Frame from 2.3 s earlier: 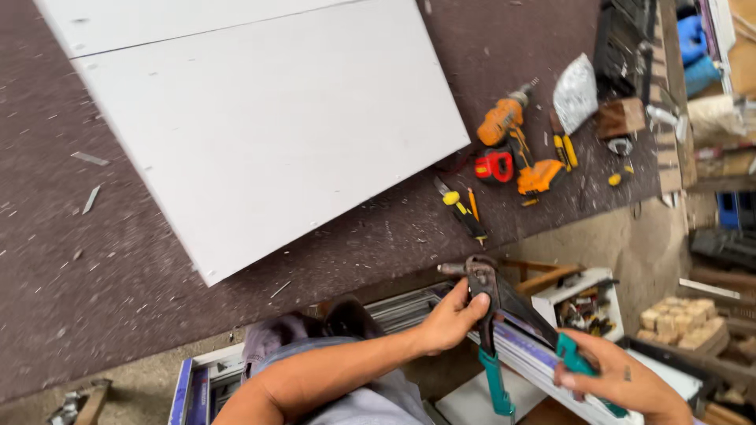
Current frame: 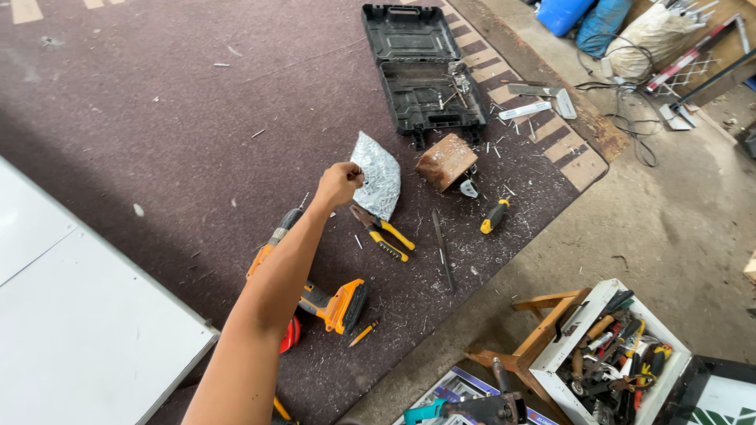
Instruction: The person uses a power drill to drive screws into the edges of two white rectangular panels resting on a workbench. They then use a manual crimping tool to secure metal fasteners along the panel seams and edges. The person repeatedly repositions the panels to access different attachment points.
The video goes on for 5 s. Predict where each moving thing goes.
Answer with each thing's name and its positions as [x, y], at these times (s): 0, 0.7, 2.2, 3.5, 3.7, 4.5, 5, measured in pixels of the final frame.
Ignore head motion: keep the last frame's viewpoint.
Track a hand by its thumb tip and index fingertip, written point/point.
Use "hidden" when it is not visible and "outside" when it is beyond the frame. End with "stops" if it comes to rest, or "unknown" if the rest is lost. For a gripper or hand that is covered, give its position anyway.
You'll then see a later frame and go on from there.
hand rivet gun with teal handles: [484, 408] [322, 402] [281, 368] [262, 345] [266, 343] [258, 335] [269, 337]
left hand: [363, 177]/[362, 176] outside/[210, 417] [202, 338]/[221, 311] [224, 341]/[242, 336] [240, 307]/[269, 310] [223, 301]/[256, 311] [232, 303]/[263, 314]
right hand: [485, 402]/[478, 390] outside/[331, 403] [291, 366]/[276, 357] [237, 311]/[253, 331] [235, 306]/[260, 309] [267, 418]/[288, 368] [284, 416]/[295, 384]

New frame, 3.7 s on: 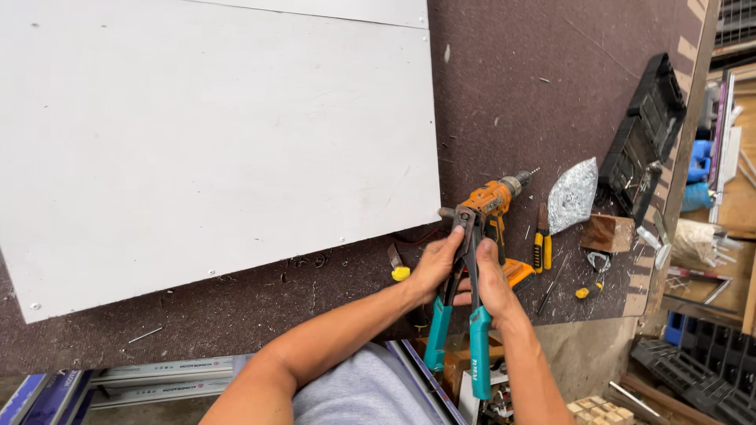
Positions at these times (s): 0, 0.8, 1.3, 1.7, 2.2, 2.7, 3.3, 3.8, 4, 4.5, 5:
hand rivet gun with teal handles: [463, 277] [464, 268] [458, 272] [456, 273] [462, 280] [488, 304] [513, 331] [477, 321] [475, 322] [471, 328] [466, 326]
small silver rivet: hidden hidden hidden hidden hidden hidden hidden [445, 249] [453, 259] [455, 272] [460, 296]
left hand: [455, 231]/[470, 250] [449, 216]/[466, 245] [454, 223]/[470, 252] [451, 229]/[470, 253] [452, 232]/[473, 252] [487, 258]/[497, 283] [455, 243]/[459, 248] [448, 254]/[451, 246] [445, 258]/[453, 255] [450, 267]/[452, 268] [460, 286]/[456, 280]
right hand: [487, 240]/[463, 243] [460, 343]/[451, 303] [435, 339]/[430, 314] [429, 335]/[431, 317] [448, 344]/[436, 332] [462, 387]/[456, 343] [515, 360]/[504, 374] [485, 352]/[469, 340] [484, 352]/[464, 335] [482, 356]/[460, 343] [476, 358]/[460, 345]

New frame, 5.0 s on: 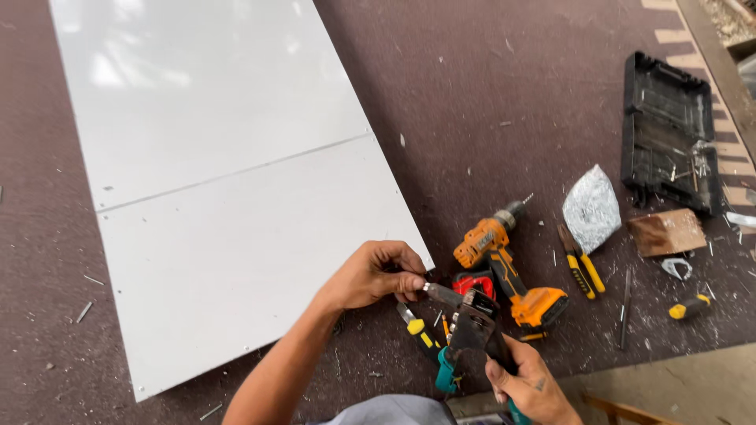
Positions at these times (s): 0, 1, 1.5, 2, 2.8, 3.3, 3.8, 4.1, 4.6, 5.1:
hand rivet gun with teal handles: [475, 333] [452, 267] [445, 228] [442, 228] [436, 231] [441, 219] [445, 222] [435, 224] stops
small silver rivet: [424, 286] [413, 203] hidden hidden hidden hidden hidden hidden hidden hidden
left hand: [419, 276]/[418, 273] [332, 235]/[355, 254] [402, 230]/[409, 234] [412, 221]/[424, 219] [414, 193]/[439, 202] [413, 185]/[436, 198] [415, 187]/[438, 201] [416, 188]/[440, 195] [407, 186]/[429, 194] [408, 186]/[437, 201]
right hand: [488, 362]/[478, 356] [474, 270]/[435, 277] [448, 199]/[432, 230] [444, 198]/[432, 227] [439, 290]/[443, 285] [454, 277]/[451, 267] [473, 261]/[473, 250] [434, 281]/[440, 280] [432, 262]/[436, 267] [434, 267]/[435, 256]

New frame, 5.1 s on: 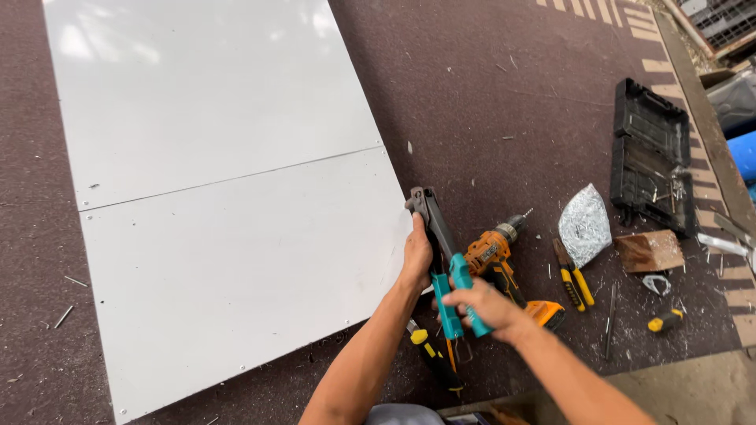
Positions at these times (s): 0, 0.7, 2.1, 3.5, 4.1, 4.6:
hand rivet gun with teal handles: [441, 248] [441, 255] [433, 362] [158, 350] [139, 326] [146, 332]
left hand: [416, 214]/[443, 230] [421, 218]/[447, 230] [360, 340]/[369, 333] [130, 347]/[146, 325] [98, 329]/[147, 295] [88, 325]/[132, 308]
right hand: [447, 297]/[444, 285] [442, 311]/[440, 298] [436, 373]/[423, 362] [117, 327]/[157, 323] [46, 310]/[117, 310] [174, 394]/[211, 337]

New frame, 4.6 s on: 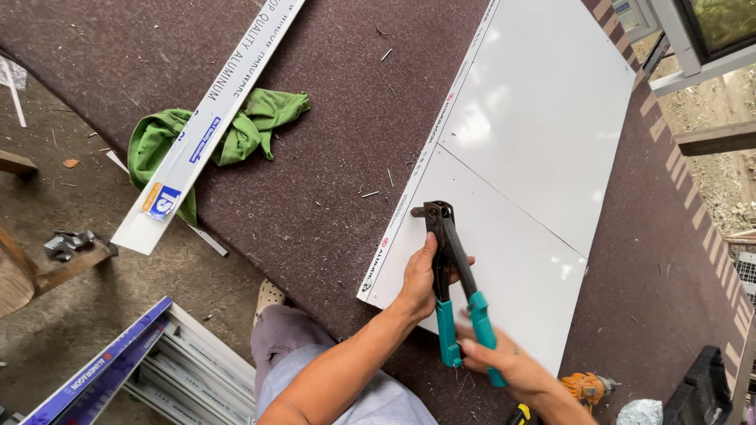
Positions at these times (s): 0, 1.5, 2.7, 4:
hand rivet gun with teal handles: [452, 272] [426, 283] outside outside
white rectangular panel assembly: [520, 165] [520, 165] [520, 165] [545, 173]
left hand: [428, 234]/[457, 248] [419, 245]/[449, 260] [465, 379]/[466, 366] [489, 94]/[469, 100]
right hand: [463, 336]/[466, 306] [430, 360]/[434, 345] outside [519, 357]/[494, 357]

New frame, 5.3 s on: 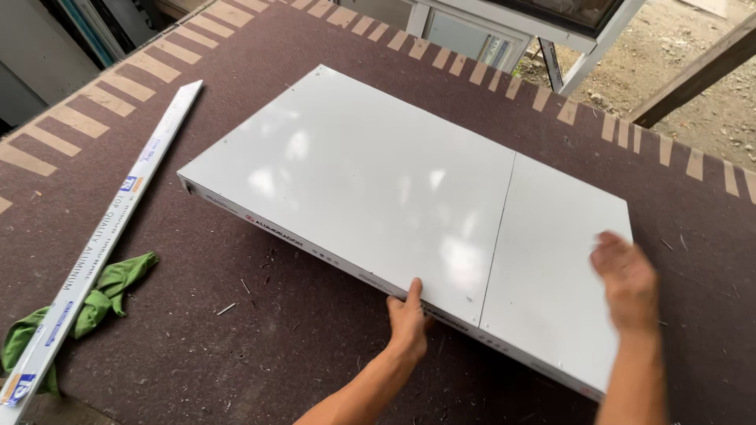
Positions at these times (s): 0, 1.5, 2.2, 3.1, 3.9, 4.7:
white rectangular panel assembly: [413, 207] [410, 259] [378, 270] [403, 290] stops
orange cordless drill: outside outside outside [654, 403] [627, 359] [611, 350]
left hand: [415, 280]/[407, 289] [275, 403]/[270, 412] outside [470, 380]/[482, 354] [476, 377]/[486, 352] [480, 374]/[487, 349]
right hand: [598, 261]/[603, 246] [575, 325]/[570, 320] outside [629, 409]/[619, 378] [605, 376]/[590, 333] [595, 368]/[575, 336]

